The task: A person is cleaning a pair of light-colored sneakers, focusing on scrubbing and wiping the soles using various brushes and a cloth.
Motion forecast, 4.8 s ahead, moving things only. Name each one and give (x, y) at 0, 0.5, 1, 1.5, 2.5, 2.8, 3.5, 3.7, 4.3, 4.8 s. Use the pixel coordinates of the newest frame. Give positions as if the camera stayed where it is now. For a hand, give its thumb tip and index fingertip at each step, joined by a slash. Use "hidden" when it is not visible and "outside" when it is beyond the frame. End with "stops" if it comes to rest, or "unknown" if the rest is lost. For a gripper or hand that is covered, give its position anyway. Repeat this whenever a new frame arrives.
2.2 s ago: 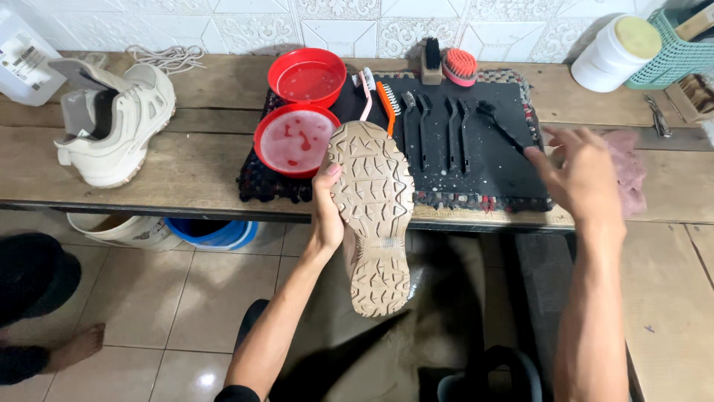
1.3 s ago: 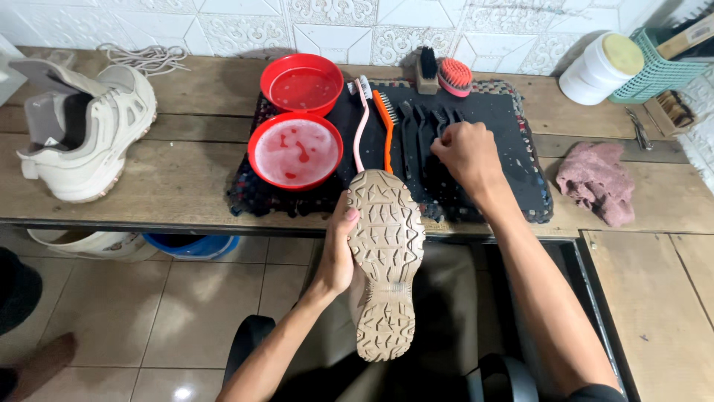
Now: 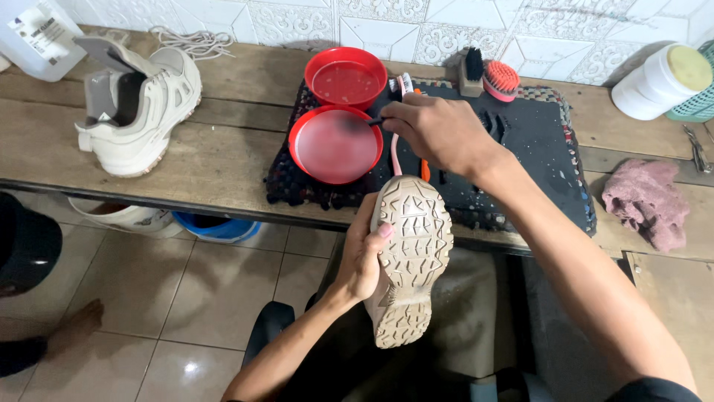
light sneaker with tan treaded sole: (408, 259) (418, 278) (430, 284) (442, 296) (455, 308) (451, 314) (452, 296) (443, 290) (470, 238) (472, 231)
long black scrubbing brush: (382, 121) (483, 239) (493, 245) (483, 249) (547, 230) (526, 237) (520, 223) (515, 220) (547, 132) (547, 126)
left hand: (395, 225)/(408, 196) (409, 226)/(425, 202) (429, 228)/(438, 206) (437, 244)/(447, 221) (464, 293)/(468, 233) (460, 293)/(467, 242) (457, 270)/(460, 215) (448, 261)/(456, 211) (485, 199)/(506, 171) (477, 196)/(492, 156)
right hand: (388, 123)/(387, 119) (492, 250)/(486, 240) (493, 259)/(500, 256) (476, 261)/(478, 254) (520, 242)/(524, 232) (503, 257)/(506, 249) (499, 231)/(508, 222) (483, 228)/(494, 219) (522, 118)/(539, 141) (528, 117)/(532, 141)

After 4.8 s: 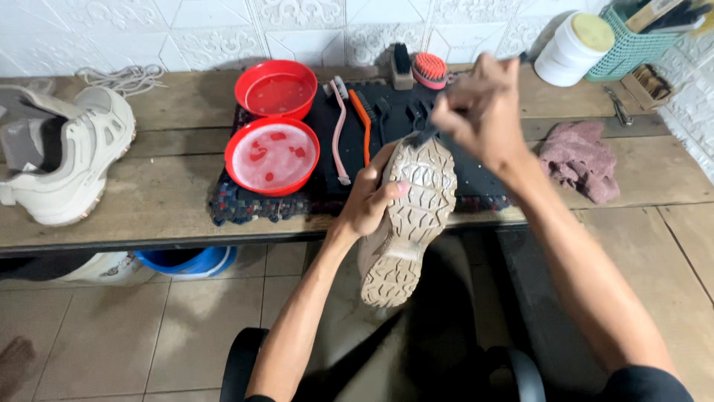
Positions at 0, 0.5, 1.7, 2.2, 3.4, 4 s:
light sneaker with tan treaded sole: (409, 219) (407, 212) (446, 135) (419, 160) (425, 154) (421, 169)
long black scrubbing brush: (460, 107) (472, 118) (449, 198) (481, 136) (288, 127) (472, 32)
left hand: (405, 183)/(416, 143) (408, 178)/(412, 136) (432, 121)/(458, 92) (393, 107)/(404, 123) (376, 162)/(372, 161) (386, 100)/(417, 110)
right hand: (441, 101)/(451, 124) (461, 99)/(466, 115) (420, 180)/(467, 181) (475, 124)/(480, 140) (319, 133)/(310, 134) (439, 46)/(464, 55)

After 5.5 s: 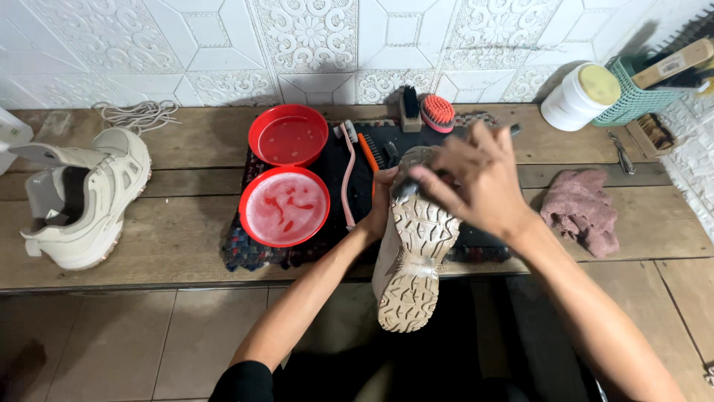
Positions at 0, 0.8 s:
light sneaker with tan treaded sole: (417, 243) (412, 222)
long black scrubbing brush: (448, 165) (501, 196)
left hand: (393, 167)/(427, 160) (378, 154)/(399, 160)
right hand: (418, 173)/(442, 177) (500, 337)/(501, 333)

